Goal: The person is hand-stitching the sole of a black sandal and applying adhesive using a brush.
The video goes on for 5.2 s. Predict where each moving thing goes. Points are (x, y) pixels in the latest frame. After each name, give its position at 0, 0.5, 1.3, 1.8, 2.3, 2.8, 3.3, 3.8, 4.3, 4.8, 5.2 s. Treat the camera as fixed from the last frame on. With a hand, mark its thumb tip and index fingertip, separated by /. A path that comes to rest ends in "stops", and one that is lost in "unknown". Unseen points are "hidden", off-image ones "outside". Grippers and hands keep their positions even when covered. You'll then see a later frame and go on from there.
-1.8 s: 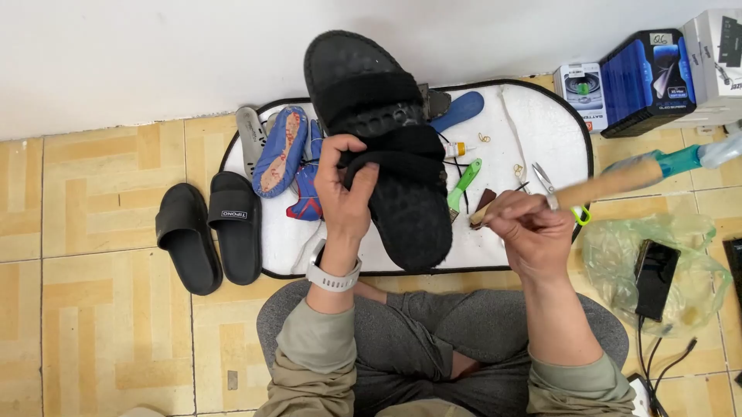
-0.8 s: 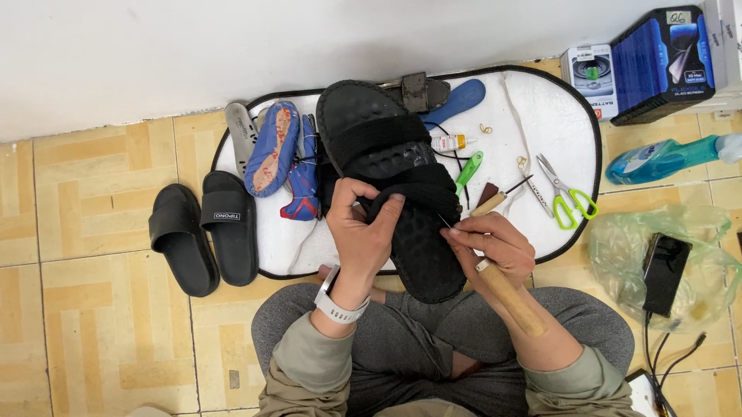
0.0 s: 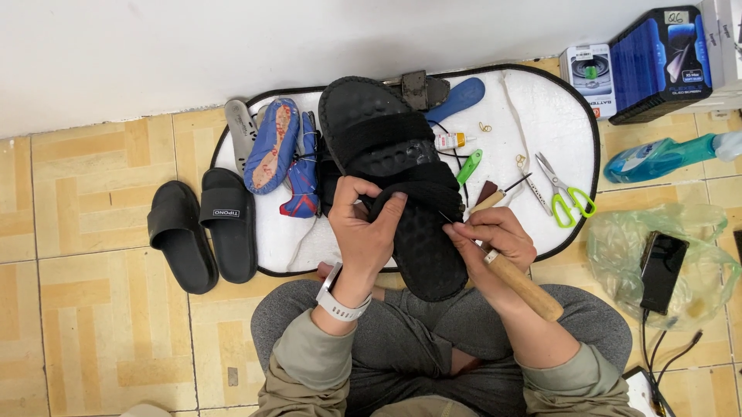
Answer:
black two-strap sandal: (394, 186) (395, 189) (395, 188) (395, 185) (398, 185) (399, 182) (399, 182) (408, 196) (413, 190) stops
right hand: (447, 226)/(456, 226) (443, 231)/(452, 232) (446, 226)/(454, 224) (449, 221)/(456, 217) (444, 227)/(452, 221) (449, 220)/(456, 216) (445, 224)/(452, 218) (438, 228)/(442, 223) (468, 231)/(454, 232) (448, 237)/(456, 241) (449, 238)/(454, 240)

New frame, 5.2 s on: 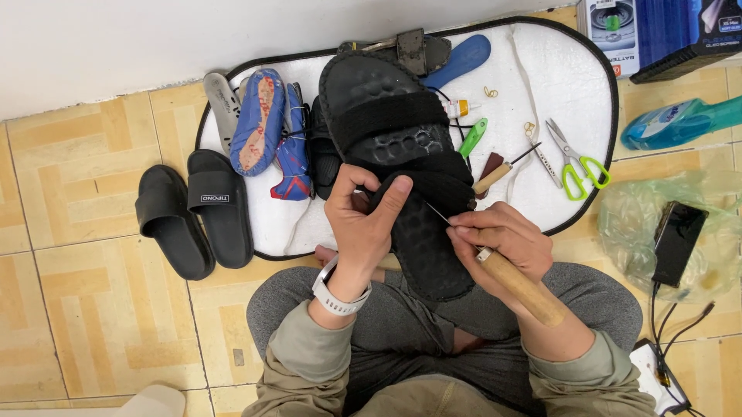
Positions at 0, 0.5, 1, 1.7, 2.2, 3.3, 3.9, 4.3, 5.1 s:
black two-strap sandal: (401, 174) (402, 172) (400, 166) (401, 162) (399, 161) (400, 161) (410, 163) (452, 187) (478, 206)
large wooden-handled awl: (509, 277) (506, 278) (494, 256) (493, 251) (492, 251) (491, 252) (508, 273) (555, 252) (573, 259)
left hand: (400, 176)/(375, 191) (402, 177)/(378, 191) (399, 165)/(378, 181) (401, 161)/(379, 174) (400, 159)/(378, 175) (401, 163)/(379, 176) (383, 164)/(380, 177) (428, 205)/(410, 163) (450, 233)/(460, 174)
right hand: (448, 230)/(453, 234) (449, 226)/(455, 232) (443, 211)/(448, 220) (442, 208)/(448, 217) (440, 205)/(451, 217) (441, 206)/(450, 218) (450, 231)/(463, 243) (490, 209)/(507, 213) (497, 207)/(511, 215)

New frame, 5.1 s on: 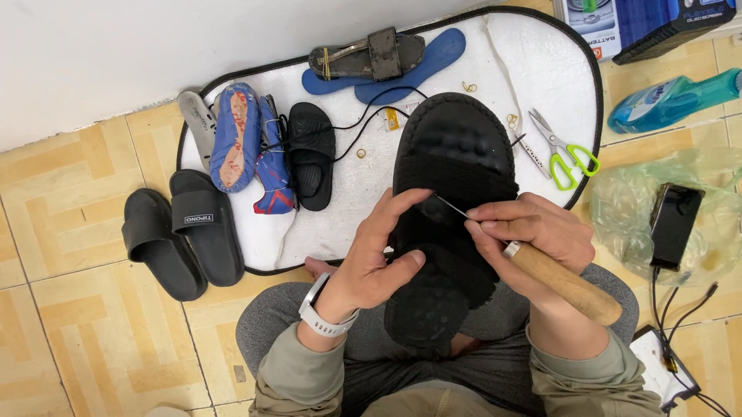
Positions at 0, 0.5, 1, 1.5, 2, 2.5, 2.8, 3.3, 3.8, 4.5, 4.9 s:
black two-strap sandal: (446, 220) (443, 210) (452, 215) (449, 214) (448, 213) (449, 214) (450, 214) (448, 211) (455, 219) (418, 229) (424, 213)
large wooden-handled awl: (545, 272) (554, 258) (603, 224) (595, 218) (595, 220) (592, 219) (589, 223) (581, 216) (584, 217) (508, 275) (529, 249)
left hand: (421, 250)/(425, 188) (411, 237)/(413, 184) (424, 237)/(409, 159) (415, 240)/(399, 160) (414, 240)/(398, 160) (416, 242)/(397, 161) (417, 240)/(398, 162) (417, 235)/(395, 158) (429, 239)/(396, 159) (392, 236)/(358, 167) (406, 225)/(380, 162)
right hand: (466, 220)/(479, 229) (467, 224)/(481, 231) (526, 179)/(551, 192) (525, 171)/(544, 185) (524, 172)/(546, 188) (526, 170)/(546, 187) (525, 172)/(545, 189) (521, 167)/(545, 182) (549, 165)/(562, 178) (441, 215)/(455, 232) (484, 182)/(494, 206)

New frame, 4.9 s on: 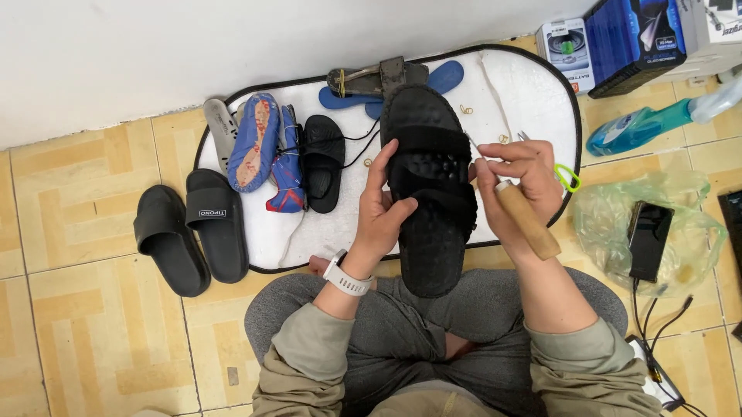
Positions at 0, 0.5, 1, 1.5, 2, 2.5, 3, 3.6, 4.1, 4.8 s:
black two-strap sandal: (429, 190) (411, 166) (407, 179) (419, 197) (425, 189) stops
large wooden-handled awl: (518, 208) (457, 134) (485, 120) (567, 174) (498, 195) (495, 200) (495, 204) (491, 201) stops
left hand: (412, 201)/(393, 144) (402, 181)/(378, 133) (390, 186)/(364, 137) (394, 195)/(377, 141) (404, 210)/(390, 153) (406, 213)/(394, 155) (405, 211)/(393, 155) (403, 208)/(391, 154) (410, 207)/(397, 153) (402, 203)/(390, 151)
right hand: (481, 154)/(490, 172) (471, 161)/(476, 163) (484, 151)/(481, 152) (493, 180)/(506, 172) (444, 178)/(452, 176) (443, 180)/(447, 180) (441, 184)/(448, 186) (438, 182)/(447, 182) stops

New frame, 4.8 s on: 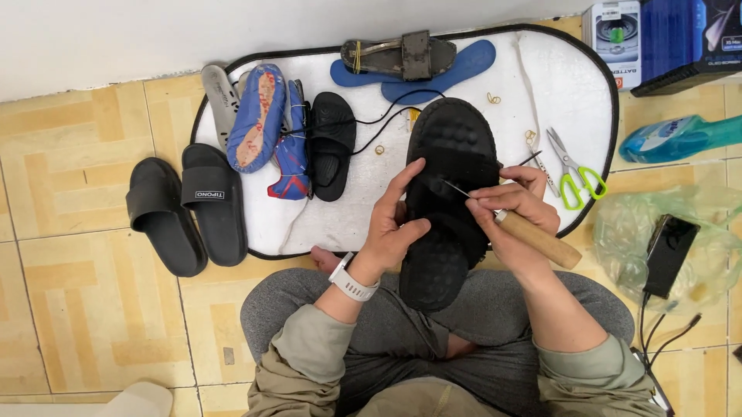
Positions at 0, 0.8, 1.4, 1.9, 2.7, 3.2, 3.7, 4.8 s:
black two-strap sandal: (448, 204) (447, 205) (449, 206) (445, 205) (447, 208) (447, 208) (444, 208) (432, 207)
large wooden-handled awl: (525, 232) (529, 231) (530, 231) (524, 236) (525, 236) (525, 236) (529, 237) (542, 239)
left hand: (421, 221)/(413, 163) (424, 223)/(415, 164) (426, 223)/(417, 164) (427, 224)/(419, 168) (428, 223)/(420, 169) (429, 222)/(421, 167) (427, 221)/(422, 168) (417, 202)/(396, 151)

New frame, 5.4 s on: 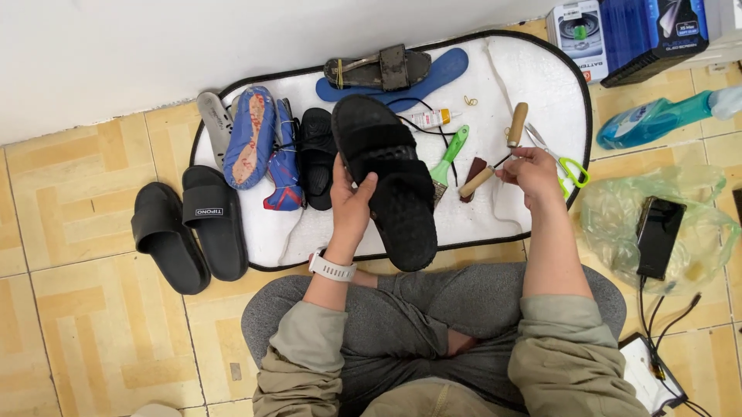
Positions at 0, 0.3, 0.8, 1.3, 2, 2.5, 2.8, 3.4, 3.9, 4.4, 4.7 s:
black two-strap sandal: (387, 181) (376, 175) (374, 182) (380, 187) (388, 193) (408, 196) (408, 197) (408, 200) (404, 203) stops
large wooden-handled awl: (516, 130) (499, 122) stops
small wooden-handled awl with dark shaft: (482, 177) (482, 177) (495, 190) (493, 171) (501, 150) stops
dark red sandpaper piece: (475, 169) (475, 169) (475, 169) (475, 169) (502, 172) (440, 163) (436, 179) (407, 193) (427, 180) (421, 181) (441, 168)
left hand: (369, 172)/(341, 146) (355, 173)/(322, 145) (355, 194)/(316, 161) (357, 196)/(323, 160) (367, 196)/(341, 162) (387, 197)/(360, 153) (381, 190)/(363, 154) (390, 186)/(388, 184) (377, 186)/(379, 185) (376, 181)/(376, 179) (370, 179)/(371, 179)
right hand: (508, 165)/(515, 154) (533, 136)/(537, 131) (493, 173)/(500, 179) (466, 183)/(495, 173) (511, 180)/(509, 188) (450, 164)/(444, 159) (439, 179)/(432, 173) (431, 183)/(413, 189) (455, 172)/(437, 178) (449, 183)/(431, 181) (475, 162)/(447, 169)

